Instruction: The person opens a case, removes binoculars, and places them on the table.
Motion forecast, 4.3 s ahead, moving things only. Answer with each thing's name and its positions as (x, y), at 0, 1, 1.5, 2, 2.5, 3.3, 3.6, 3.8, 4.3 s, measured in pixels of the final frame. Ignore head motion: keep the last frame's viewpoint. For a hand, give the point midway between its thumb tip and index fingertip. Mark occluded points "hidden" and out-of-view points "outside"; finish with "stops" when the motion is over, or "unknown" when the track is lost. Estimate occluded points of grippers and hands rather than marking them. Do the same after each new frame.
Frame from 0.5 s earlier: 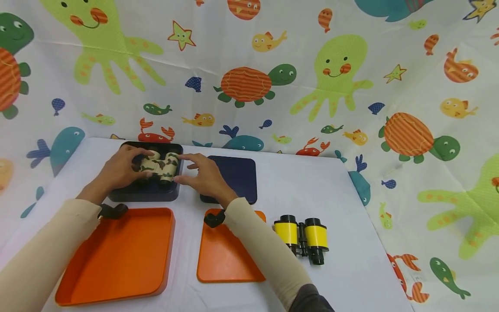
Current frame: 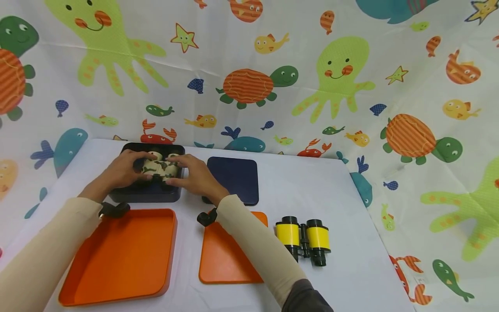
camouflage binoculars: (161, 168) (151, 171) (151, 171) (152, 172) (150, 169) (157, 158) (166, 158) (175, 159) (194, 165)
left hand: (147, 168) (140, 174) (138, 174) (139, 174) (138, 171) (144, 160) (155, 161) (163, 161) (184, 166)
right hand: (160, 171) (150, 176) (150, 173) (150, 173) (149, 168) (156, 158) (166, 159) (175, 160) (195, 167)

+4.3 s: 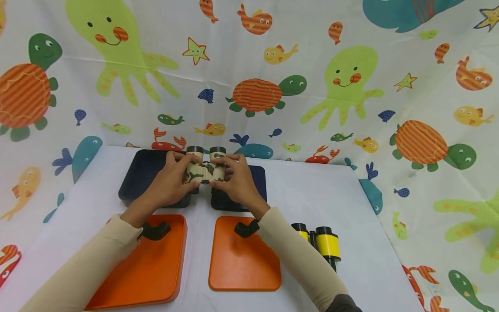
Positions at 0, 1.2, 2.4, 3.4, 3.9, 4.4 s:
camouflage binoculars: (205, 171) (246, 181) (277, 188) (294, 192) stops
left hand: (195, 172) (238, 182) (270, 188) (288, 192) stops
right hand: (205, 173) (247, 182) (278, 189) (295, 193) stops

